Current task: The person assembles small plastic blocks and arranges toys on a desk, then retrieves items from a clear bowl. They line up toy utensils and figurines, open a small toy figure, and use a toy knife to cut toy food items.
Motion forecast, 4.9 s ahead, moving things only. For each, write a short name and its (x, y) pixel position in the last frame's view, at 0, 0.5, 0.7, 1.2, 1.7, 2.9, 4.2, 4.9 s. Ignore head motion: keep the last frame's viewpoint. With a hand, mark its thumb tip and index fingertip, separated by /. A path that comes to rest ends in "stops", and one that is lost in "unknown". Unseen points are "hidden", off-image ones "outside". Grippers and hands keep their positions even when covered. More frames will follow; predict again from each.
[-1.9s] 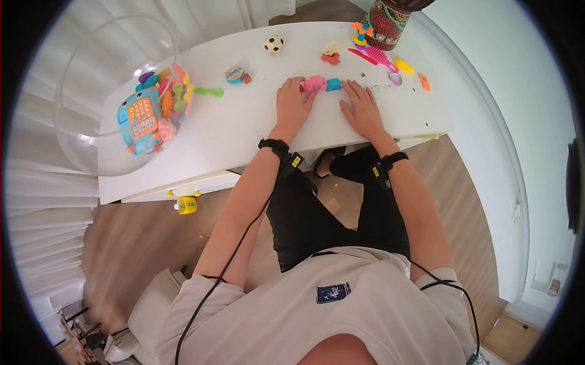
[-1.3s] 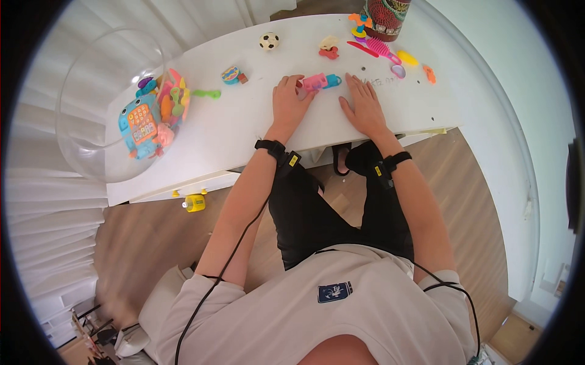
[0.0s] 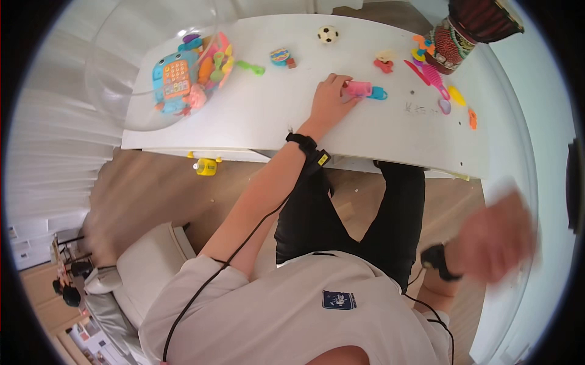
pink plastic toy piece: (359, 89) (360, 89) (358, 88) (348, 83) (353, 85) (356, 80) stops
blue plastic toy figure body: (378, 93) (378, 93) (378, 93) (376, 93) (368, 91) (386, 96) (388, 100) (383, 93)
small brown toy head block: (292, 63) (292, 63) (292, 63) (292, 63) (292, 63) hidden (369, 102) (368, 100)
left hand: (358, 99)/(351, 81) (358, 100)/(351, 83) (359, 99)/(350, 81) (353, 94)/(337, 83) (359, 100)/(342, 87) (330, 91)/(334, 78) (367, 110)/(365, 101) (364, 107)/(368, 97)
right hand: (488, 233)/(497, 212) outside outside/(467, 359) (379, 104)/(386, 93) (373, 101)/(379, 99) (375, 96)/(389, 91) (389, 95)/(390, 88) (384, 96)/(390, 87)

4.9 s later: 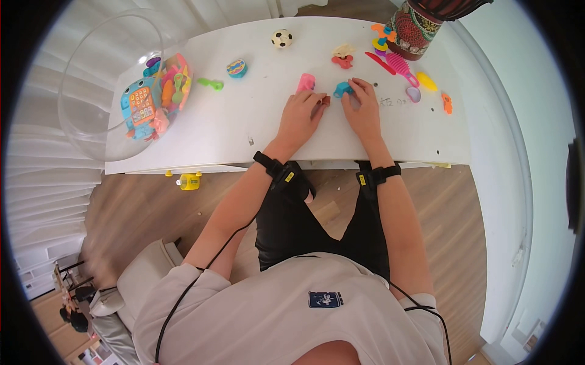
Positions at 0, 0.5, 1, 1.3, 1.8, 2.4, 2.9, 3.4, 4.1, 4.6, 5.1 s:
blue plastic toy figure body: (343, 89) (335, 94) (335, 94) (337, 95) (336, 96) (332, 97) (335, 92) (331, 95) (336, 102) (342, 95) (340, 94)
left hand: (323, 108)/(325, 97) (316, 101)/(319, 90) (317, 105)/(317, 85) (316, 103)/(317, 88) (316, 105)/(316, 93) (321, 108)/(320, 94) (321, 107)/(322, 94) (311, 96)/(306, 77) (309, 94)/(315, 75) (321, 102)/(330, 90) (322, 103)/(326, 92)
right hand: (342, 93)/(349, 82) (336, 100)/(342, 88) (333, 101)/(342, 88) (334, 99)/(343, 88) (335, 97)/(341, 90) (336, 98)/(336, 89) (341, 97)/(339, 84) (328, 107)/(327, 91) (331, 103)/(330, 90) (340, 100)/(343, 86) (337, 99)/(340, 85)

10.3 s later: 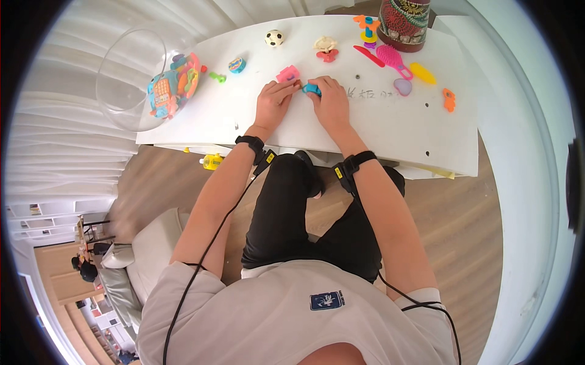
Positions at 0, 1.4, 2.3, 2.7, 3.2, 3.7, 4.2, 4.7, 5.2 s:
right hand: (309, 94)/(311, 84) (308, 97)/(311, 85) (306, 97)/(311, 88) (307, 95)/(313, 86) (306, 93)/(311, 84) (307, 94)/(304, 85) (306, 93)/(310, 79) (310, 96)/(315, 86) (315, 94)/(327, 87)

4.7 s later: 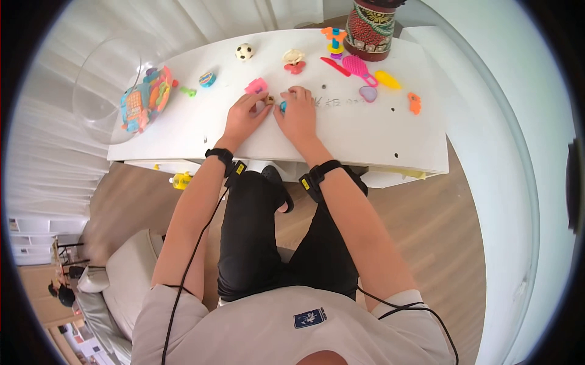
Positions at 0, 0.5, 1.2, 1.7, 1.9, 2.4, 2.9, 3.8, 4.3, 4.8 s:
left hand: (268, 108)/(267, 93) (269, 107)/(265, 96) (267, 106)/(264, 95) (266, 105)/(262, 94) (267, 105)/(264, 95) (267, 107)/(267, 91) (268, 109)/(272, 91) (257, 99)/(253, 84) (251, 99)/(246, 80) (250, 98)/(248, 83)
right hand: (277, 107)/(282, 97) (282, 105)/(294, 97) (279, 104)/(286, 94) (274, 108)/(279, 92) (274, 109)/(279, 90) (281, 104)/(284, 89) (298, 92)/(296, 93) (298, 93)/(300, 90) (285, 103)/(290, 91) (281, 107)/(285, 96)

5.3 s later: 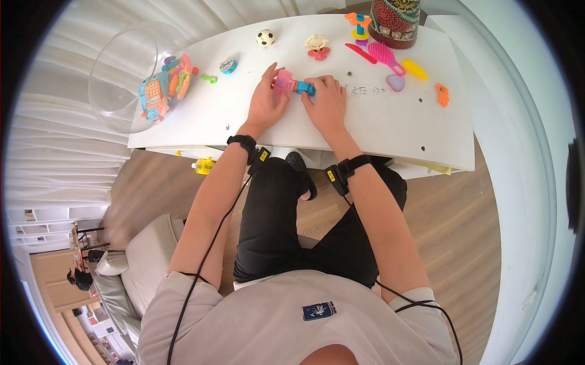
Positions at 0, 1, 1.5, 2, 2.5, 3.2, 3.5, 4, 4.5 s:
pink plastic toy piece: (284, 82) (282, 80) (280, 80) (280, 77) (280, 77) (274, 79) (269, 79) (263, 78) (266, 59)
blue plastic toy figure body: (305, 88) (304, 88) (304, 89) (301, 93) (300, 93) (307, 85) (303, 80) (292, 64) (293, 64)
small brown toy head block: (292, 86) (289, 90) (288, 89) (288, 88) (289, 87) (297, 77) (296, 71) (292, 51) (296, 48)
left hand: (286, 91)/(280, 65) (280, 85)/(277, 74) (283, 93)/(283, 75) (289, 90)/(288, 84) (282, 87)/(289, 84) (276, 87)/(275, 75) (272, 85)/(269, 75) (266, 87)/(261, 79) (272, 60)/(272, 50)
right hand: (305, 94)/(307, 83) (303, 92)/(313, 83) (304, 94)/(311, 81) (302, 99)/(307, 88) (299, 101)/(305, 89) (305, 92)/(313, 82) (302, 89)/(311, 79) (286, 72)/(304, 65) (338, 109)/(344, 106)

